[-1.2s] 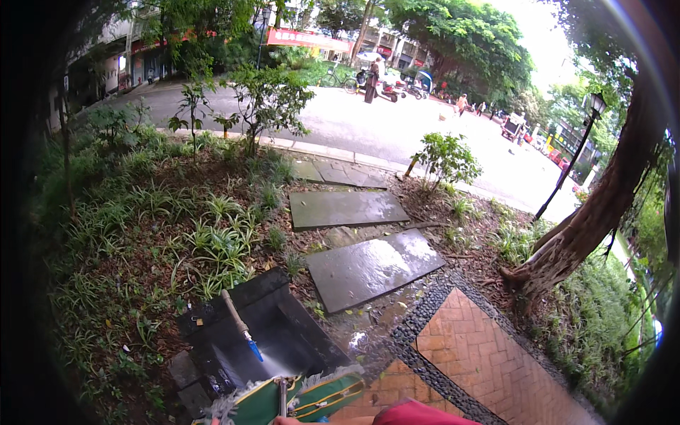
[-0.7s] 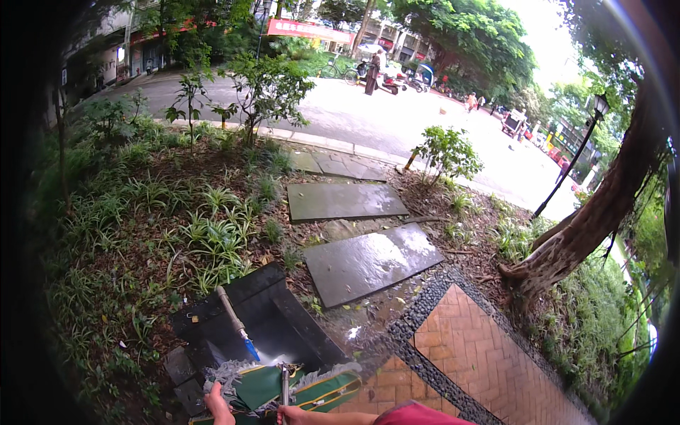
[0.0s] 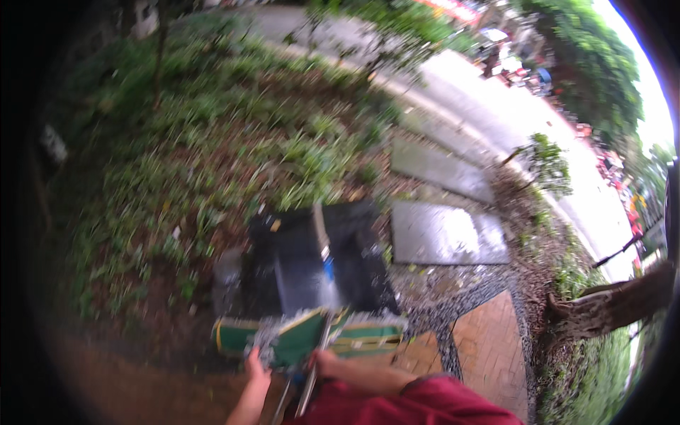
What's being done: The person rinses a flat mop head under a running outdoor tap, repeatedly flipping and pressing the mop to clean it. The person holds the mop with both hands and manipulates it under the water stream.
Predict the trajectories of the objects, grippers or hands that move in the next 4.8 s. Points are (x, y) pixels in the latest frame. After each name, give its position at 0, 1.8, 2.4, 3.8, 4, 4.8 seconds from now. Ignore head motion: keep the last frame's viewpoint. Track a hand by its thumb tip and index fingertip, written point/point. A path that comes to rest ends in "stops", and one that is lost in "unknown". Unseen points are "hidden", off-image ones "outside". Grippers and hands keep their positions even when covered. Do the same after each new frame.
green flat mop with grey fringe and metal handle: (297, 338) (317, 326) (330, 317) (340, 307) (345, 292) (342, 302)
left hand: (257, 348)/(259, 347) (326, 364)/(320, 343) (319, 368)/(324, 373) (321, 364)/(317, 369) (320, 358)/(315, 363) (317, 367)/(312, 371)
right hand: (310, 356)/(310, 358) (328, 323)/(330, 321) (378, 319)/(377, 320) (385, 304)/(380, 302) (385, 276)/(379, 278) (392, 290)/(386, 291)

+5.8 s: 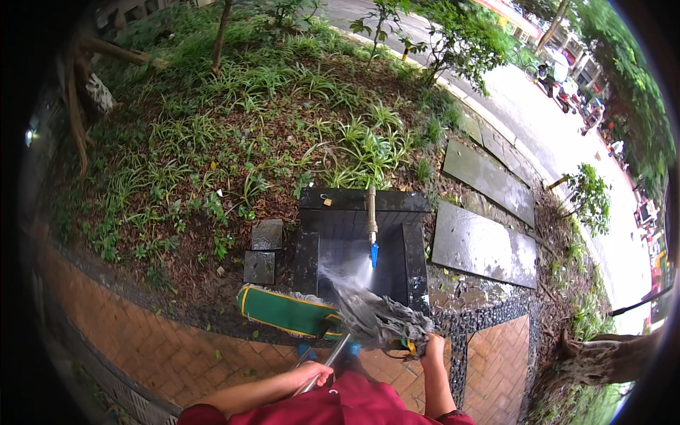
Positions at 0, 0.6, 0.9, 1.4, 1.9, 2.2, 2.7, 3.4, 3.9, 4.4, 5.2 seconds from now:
green flat mop with grey fringe and metal handle: (377, 318) (383, 308) (386, 314) (387, 317) (383, 314) (382, 314) (380, 315) (393, 332) (366, 320) (383, 306) (361, 295)
left hand: (332, 371)/(327, 374) (341, 349)/(339, 353) (344, 345)/(342, 349) (350, 339)/(349, 343) (351, 339)/(352, 343) (349, 340)/(350, 344) (338, 349)/(341, 352) (348, 381)/(344, 385) (338, 361)/(333, 364) (339, 367)/(336, 372) (336, 339)/(331, 344)
right hand: (426, 335)/(423, 334) (416, 303)/(418, 304) (421, 307)/(418, 309) (423, 312)/(418, 317) (418, 309)/(413, 311) (418, 306)/(411, 310) (416, 309)/(411, 311) (453, 345)/(445, 340) (405, 345)/(401, 340) (445, 332)/(434, 327) (393, 315)/(390, 311)

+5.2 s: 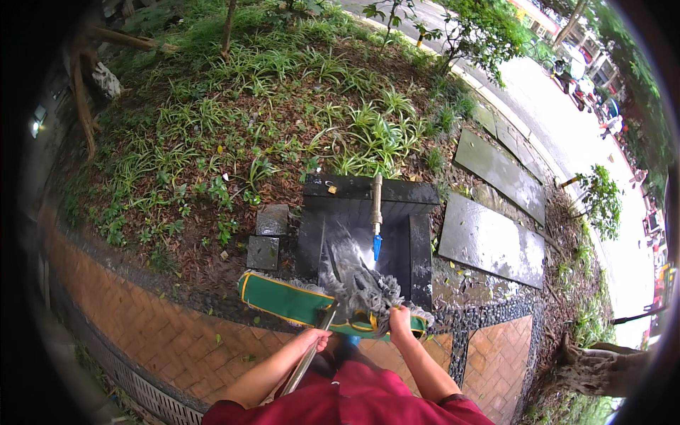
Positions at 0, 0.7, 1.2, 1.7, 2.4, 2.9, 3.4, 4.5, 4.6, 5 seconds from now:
green flat mop with grey fringe and metal handle: (359, 289) (380, 302) (391, 282) (404, 307) (396, 298) (362, 309) (329, 297) (353, 282) (355, 279) (330, 307)
left hand: (332, 332)/(326, 337) (341, 357)/(337, 361) (354, 334)/(349, 339) (364, 344)/(362, 348) (348, 351)/(346, 356) (342, 349)/(336, 325) (319, 321)/(312, 309) (326, 272)/(317, 273) (327, 267)/(319, 269) (289, 309)/(287, 306)
right hand: (390, 311)/(387, 307) (437, 322)/(432, 318) (449, 283)/(439, 276) (464, 317)/(457, 312) (457, 304)/(452, 301) (409, 329)/(406, 326) (338, 311)/(326, 309) (352, 314)/(352, 317) (354, 314)/(354, 317) (334, 336)/(338, 340)

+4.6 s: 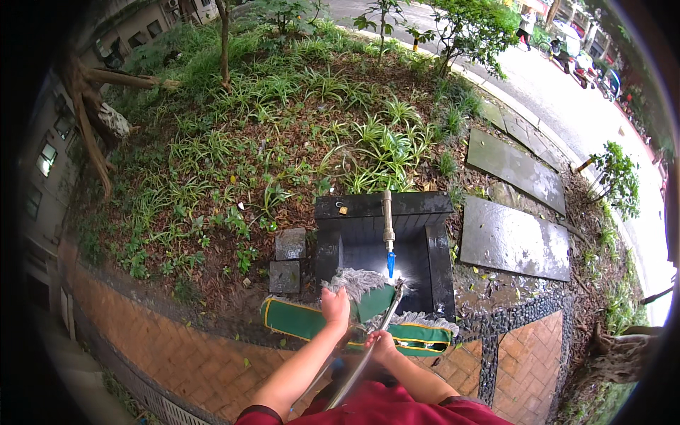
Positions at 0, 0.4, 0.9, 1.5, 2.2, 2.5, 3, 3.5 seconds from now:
green flat mop with grey fringe and metal handle: (372, 297) (349, 328) (334, 336) (318, 345) (380, 287) (369, 297) (346, 330) (336, 344)
left hand: (342, 289)/(335, 291) (308, 332)/(305, 329) (286, 351)/(281, 345) (261, 364)/(259, 360) (346, 268)/(341, 269) (333, 281)/(328, 280) (299, 335)/(296, 335) (288, 372)/(296, 367)
right hand: (374, 332)/(374, 335) (355, 355)/(359, 358) (344, 368)/(347, 369) (325, 379)/(327, 383) (377, 336)/(377, 338) (372, 340)/(372, 341) (354, 358)/(355, 360) (339, 369)/(337, 370)

